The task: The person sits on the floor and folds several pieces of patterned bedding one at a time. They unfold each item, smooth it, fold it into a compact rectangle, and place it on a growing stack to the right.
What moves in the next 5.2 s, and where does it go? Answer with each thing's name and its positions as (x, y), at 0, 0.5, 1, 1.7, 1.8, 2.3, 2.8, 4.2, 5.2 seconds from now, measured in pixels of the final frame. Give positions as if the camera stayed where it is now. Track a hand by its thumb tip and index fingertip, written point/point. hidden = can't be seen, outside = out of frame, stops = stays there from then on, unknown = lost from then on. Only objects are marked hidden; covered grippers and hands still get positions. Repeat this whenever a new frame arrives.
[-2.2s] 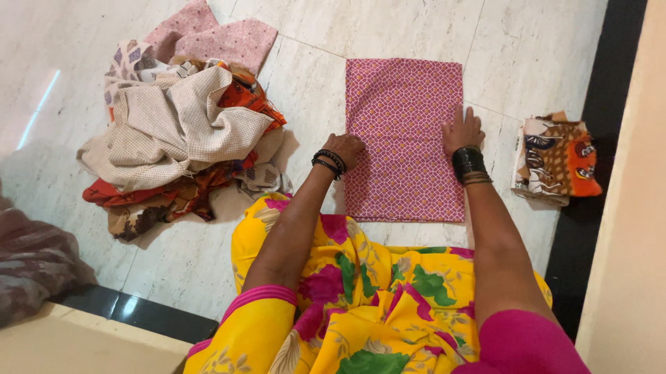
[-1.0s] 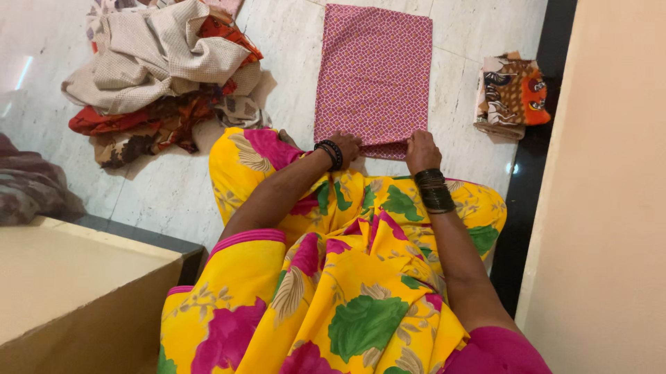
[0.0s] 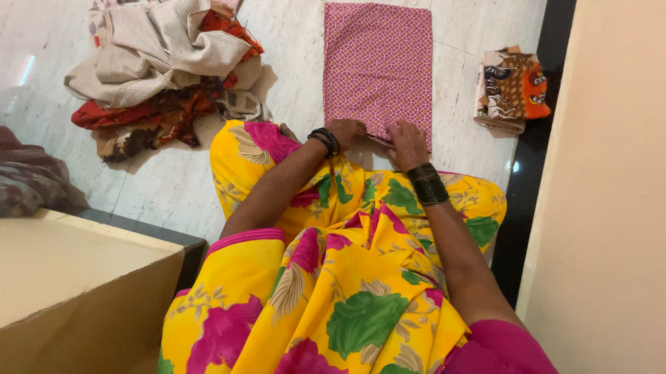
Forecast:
magenta geometric patterned cloth: (378, 75) (385, 75) (381, 73) (377, 80) (372, 88) (370, 81) (367, 77) (375, 64) (375, 64)
left hand: (355, 141)/(365, 135) (348, 147)/(358, 133) (350, 139)/(362, 125) (317, 117)/(333, 123) (319, 124)/(329, 129) (311, 55)/(329, 59) (311, 41)/(331, 29) (324, 78)/(334, 52) (318, 73)/(336, 47)
right hand: (391, 150)/(391, 131) (403, 128)/(404, 121) (386, 134)/(393, 131) (432, 149)/(435, 140) (433, 156)/(434, 145) (442, 71)/(436, 69) (421, 72)/(435, 57) (328, 77)/(341, 50) (333, 83)/(341, 57)

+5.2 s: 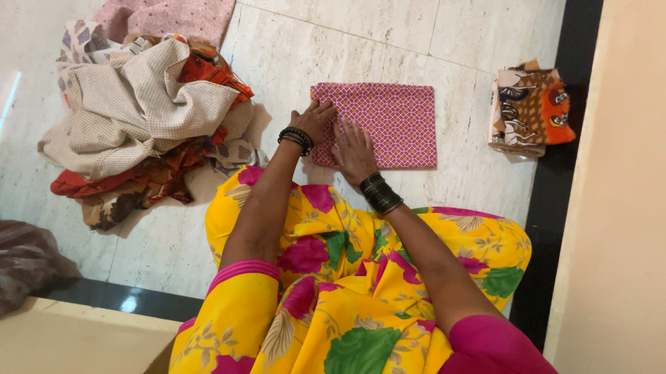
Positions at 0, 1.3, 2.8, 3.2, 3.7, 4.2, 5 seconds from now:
magenta geometric patterned cloth: (377, 125) (374, 130) (357, 119) (351, 132) (352, 131) (351, 138) (592, 77)
left hand: (318, 135)/(335, 108) (356, 170)/(370, 150) (329, 131)/(335, 125) (330, 131)/(334, 128) (330, 130)/(335, 128) (325, 130)/(333, 127) (306, 123)/(330, 112)
right hand: (334, 148)/(341, 122) (419, 153)/(422, 141) (343, 133)/(348, 109) (343, 120)/(356, 96) (351, 139)/(371, 115) (357, 162)/(373, 152) (564, 101)/(574, 84)

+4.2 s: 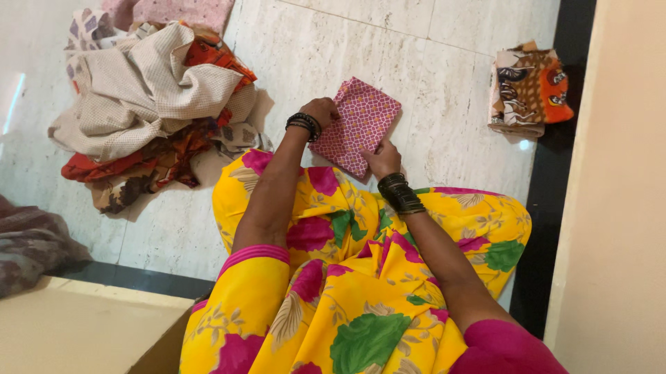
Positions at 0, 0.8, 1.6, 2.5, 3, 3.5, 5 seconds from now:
magenta geometric patterned cloth: (356, 126) (629, 44) (547, 123) stops
beige checked cloth: (144, 96) (144, 96) (144, 96) (135, 121) (197, 116) (241, 141) (258, 145)
left hand: (330, 118)/(338, 116) (311, 110)/(335, 99) (307, 121)/(327, 108) (184, 119)/(202, 93) (376, 48)/(389, 2) (371, 164)/(396, 157) (360, 153)/(382, 146)
right hand: (362, 148)/(378, 139) (569, 81)/(579, 63) (364, 179)/(383, 138) (353, 189)/(377, 147) (366, 167)/(383, 137) (427, 136)/(411, 134) (402, 129)/(404, 127)

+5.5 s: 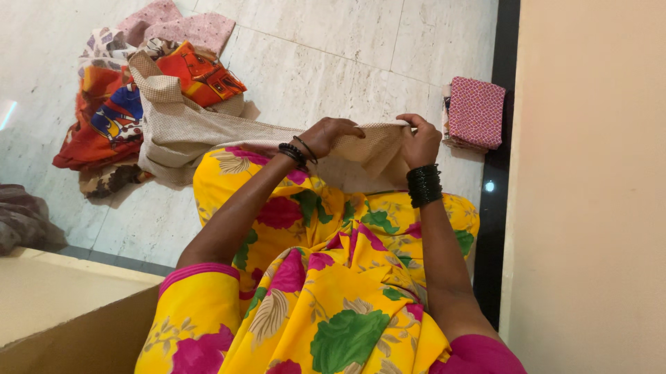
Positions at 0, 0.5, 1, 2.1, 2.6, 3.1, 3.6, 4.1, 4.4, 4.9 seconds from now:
beige checked cloth: (245, 135) (256, 133) (268, 137) (275, 137) (280, 138) (357, 122) (363, 146) (393, 148) (408, 126) (480, 149)
left hand: (338, 138)/(364, 133) (323, 142)/(341, 139) (298, 166)/(308, 154) (358, 149)/(389, 139) (341, 149)/(364, 141) (266, 109)/(272, 101) (377, 121)/(393, 129) (319, 130)/(341, 136) (303, 110)/(327, 106) (318, 154)/(345, 155)
right hand: (407, 124)/(402, 117) (451, 108)/(444, 99) (460, 108)/(463, 107) (401, 125)/(404, 125) (423, 117)/(424, 119) (574, 112)/(559, 125) (402, 130)/(405, 107) (456, 101)/(454, 108) (528, 85)/(525, 92) (598, 97)/(593, 98)

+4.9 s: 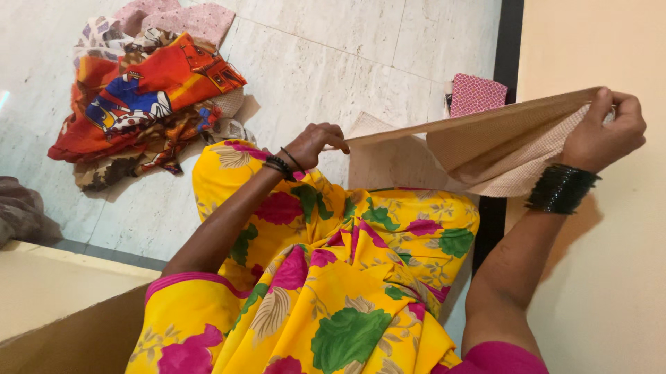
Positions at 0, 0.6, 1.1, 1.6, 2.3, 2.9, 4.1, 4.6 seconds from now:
beige checked cloth: (484, 145) (357, 127) (348, 138) (346, 136) (338, 134) (339, 129) (442, 153) (422, 161)
left hand: (321, 150)/(348, 151) (338, 175)/(367, 179) (359, 123)/(382, 109) (363, 129)/(385, 123) (363, 119)/(385, 106) (364, 132)/(385, 119) (329, 159)/(348, 157) (363, 165)/(393, 158)
right hand: (602, 94)/(597, 95) (413, 67)/(406, 61) (398, 113)/(398, 103) (387, 130)/(389, 121) (422, 126)/(431, 119) (395, 133)/(398, 123) (531, 109)/(532, 97) (468, 134)/(466, 123)

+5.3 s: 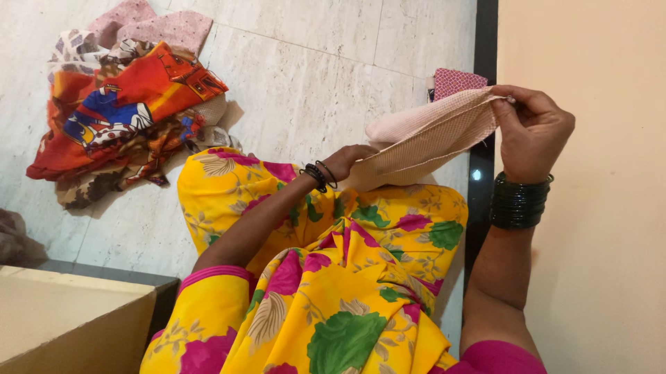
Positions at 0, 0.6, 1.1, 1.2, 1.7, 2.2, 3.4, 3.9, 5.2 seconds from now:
beige checked cloth: (425, 140) (469, 140) (464, 139) (464, 141) (460, 135) (429, 161) (405, 50) (333, 100) (288, 85)
left hand: (362, 168)/(376, 158) (319, 163)/(339, 164) (366, 163)/(390, 152) (365, 170)/(384, 154) (303, 95)/(316, 87) (252, 99)/(290, 138) unknown
right hand: (498, 96)/(502, 85) (594, 83)/(599, 72) (569, 91)/(574, 83) (574, 99)/(579, 91) (649, 101)/(649, 92) (574, 127)/(579, 116) (546, 56)/(544, 49) (430, 146)/(429, 147) (255, 117)/(250, 101)

